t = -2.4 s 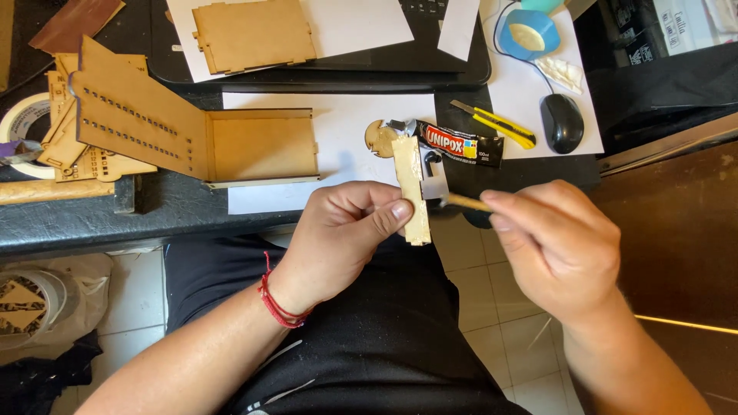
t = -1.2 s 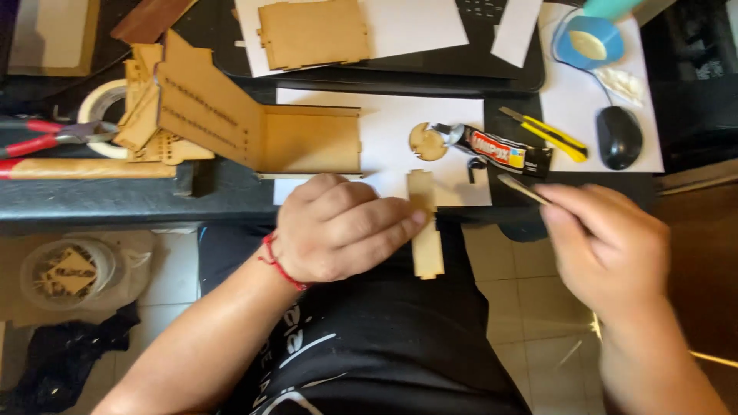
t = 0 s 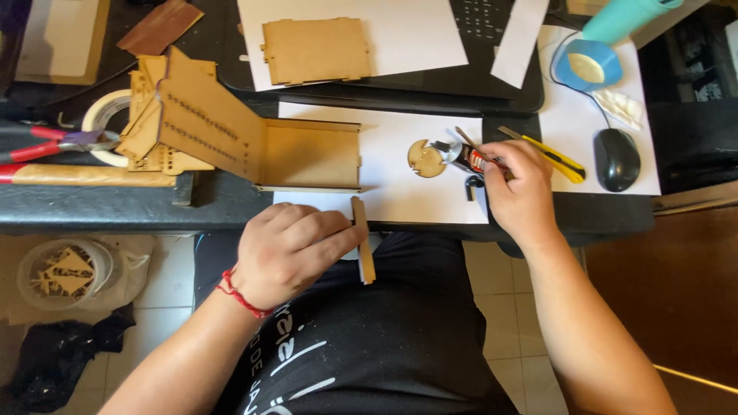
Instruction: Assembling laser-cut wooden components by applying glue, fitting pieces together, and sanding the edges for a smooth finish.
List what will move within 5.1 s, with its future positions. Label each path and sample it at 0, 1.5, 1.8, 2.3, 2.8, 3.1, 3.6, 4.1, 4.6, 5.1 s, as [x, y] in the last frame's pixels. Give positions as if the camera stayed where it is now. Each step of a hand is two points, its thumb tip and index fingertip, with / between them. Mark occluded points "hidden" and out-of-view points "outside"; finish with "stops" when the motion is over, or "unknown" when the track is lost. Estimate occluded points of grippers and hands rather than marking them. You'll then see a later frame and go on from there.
wooden box with hinged engraved lid: [277, 148] [266, 151] [265, 150] [260, 144] [263, 142] [265, 140] [266, 143] [266, 141] [271, 143] [274, 140]
narrow wooden side panel: [363, 240] [370, 157] [364, 159] [361, 158] [362, 156] [363, 157] [362, 157] [356, 157] [355, 158] [351, 165]
left hand: [347, 243]/[361, 231] [329, 192]/[330, 181] [324, 192]/[329, 180] [320, 193]/[329, 180] [324, 190]/[335, 177] [323, 190]/[337, 180] [322, 190]/[337, 180] [323, 189]/[334, 180] [342, 202]/[342, 139] [349, 200]/[365, 115]
right hand: [490, 161]/[481, 150] [373, 159]/[380, 174] [365, 163]/[371, 175] [366, 164]/[366, 175] [367, 160]/[375, 175] [368, 160]/[374, 178] [361, 159]/[368, 188] [372, 164]/[362, 161] [363, 181]/[359, 147] [358, 184]/[360, 185]

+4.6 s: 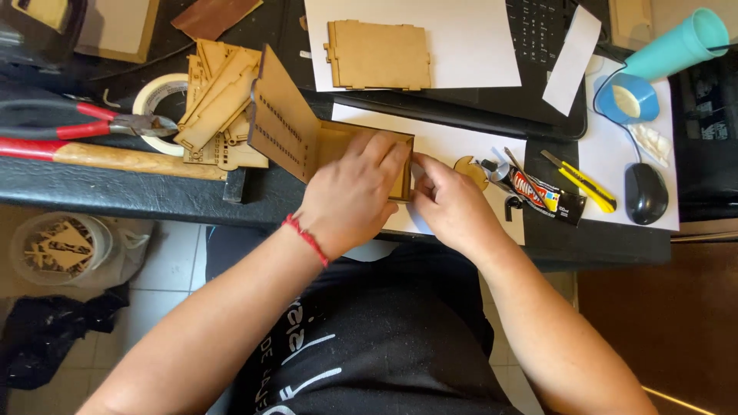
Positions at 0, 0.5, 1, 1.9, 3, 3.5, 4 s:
wooden box with hinged engraved lid: [334, 148] [332, 145] [328, 145] [385, 164] [424, 183] [416, 180] [355, 159]
narrow wooden side panel: [408, 168] [403, 175] [397, 175] [434, 172] [480, 193] [472, 186] [422, 183]
left hand: [389, 210]/[399, 148] [397, 210]/[423, 127] [398, 214]/[428, 133] [446, 236]/[462, 100] [491, 278]/[507, 99] [472, 259]/[502, 112] [419, 220]/[446, 151]
right hand: [415, 192]/[412, 157] [411, 195]/[412, 196] [411, 189]/[411, 192] [462, 210]/[488, 159] [569, 254]/[580, 213] [671, 299]/[674, 265] [500, 237]/[493, 189]

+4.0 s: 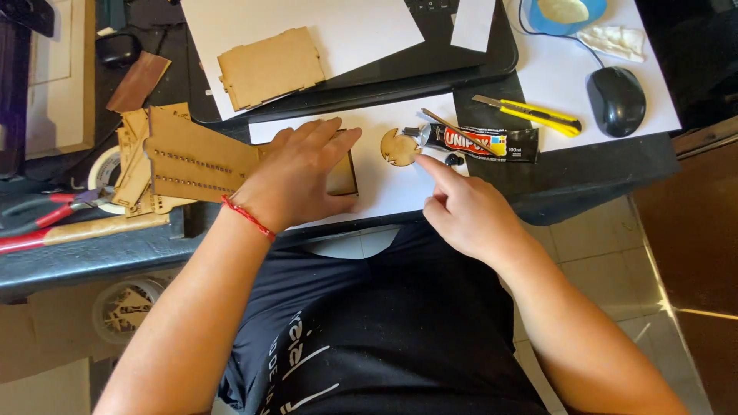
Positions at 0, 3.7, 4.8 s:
left hand: [354, 209]/[358, 135] [329, 296]/[335, 256] [258, 357]/[288, 325]
right hand: [433, 203]/[418, 157] [244, 291]/[260, 247] unknown

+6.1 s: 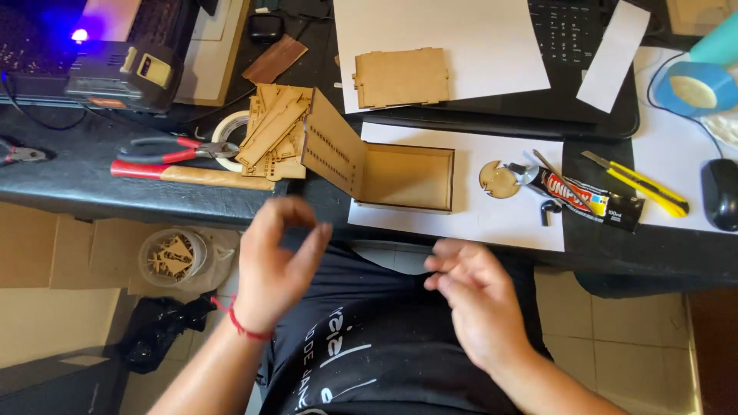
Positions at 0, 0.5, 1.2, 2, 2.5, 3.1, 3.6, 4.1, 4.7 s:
wooden box with hinged engraved lid: [392, 173] [410, 178] [409, 176] [451, 253] [462, 288] [453, 315] [435, 274] [420, 268] [425, 258]
narrow wooden side panel: [450, 180] hidden hidden [483, 284] [493, 322] [461, 331] [466, 339] hidden hidden
left hand: [323, 228]/[309, 224] [382, 219]/[378, 176] [426, 221]/[434, 164] [448, 285]/[464, 206] [467, 310]/[475, 241] [459, 367]/[463, 241] [438, 297]/[428, 269] [440, 345]/[441, 311] [455, 347]/[443, 319]
right hand: [440, 281]/[442, 249] [458, 251]/[466, 203] [457, 240]/[463, 191] [490, 267]/[476, 220] [508, 301]/[483, 262] outside/[483, 257] [456, 368]/[476, 279] [450, 351]/[449, 304] [449, 353]/[449, 306]

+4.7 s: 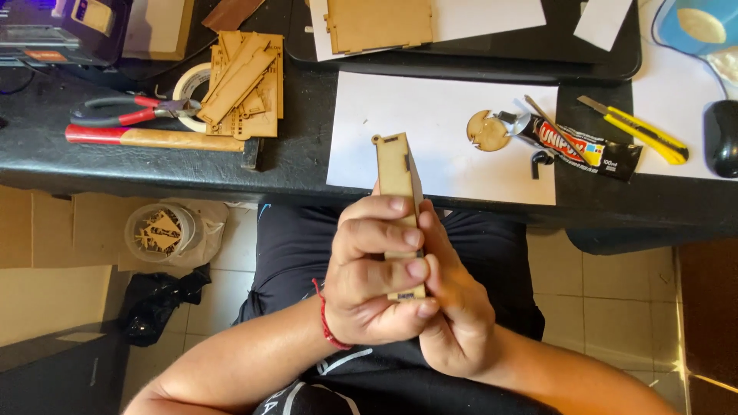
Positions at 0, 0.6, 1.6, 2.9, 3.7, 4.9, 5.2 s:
wooden box with hinged engraved lid: [401, 213] [417, 209] [406, 228] [422, 269] [436, 282] [440, 261] [450, 230]
left hand: [431, 304]/[418, 275] [355, 306]/[384, 289] [344, 221]/[377, 203] [411, 319]/[414, 262] [412, 290]/[413, 243] [413, 332]/[392, 191] [424, 314]/[395, 184]
right hand: [427, 311]/[426, 261] [439, 305]/[427, 280] [412, 293]/[406, 270] [460, 288]/[449, 235] [490, 303]/[495, 230] [496, 338]/[573, 207] [477, 278]/[493, 164]

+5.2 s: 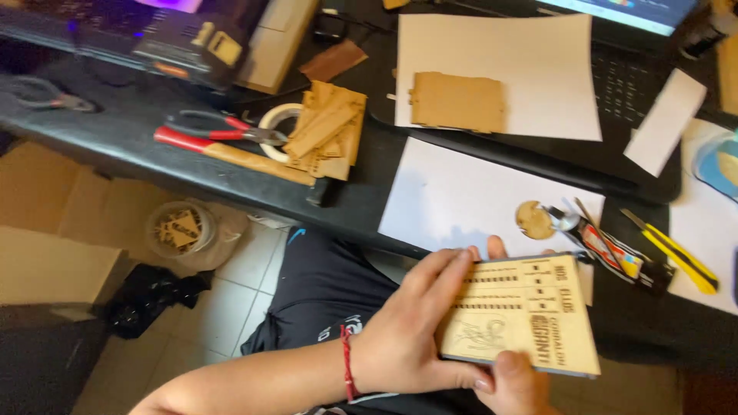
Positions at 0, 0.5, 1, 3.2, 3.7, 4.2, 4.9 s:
wooden box with hinged engraved lid: [519, 314] [476, 306] [461, 325] outside hidden hidden hidden
left hand: [481, 388]/[468, 256] [399, 304]/[383, 322] [464, 351]/[467, 255] unknown
right hand: [549, 369]/[564, 262] [503, 308]/[515, 274] [485, 317]/[443, 312] outside unknown

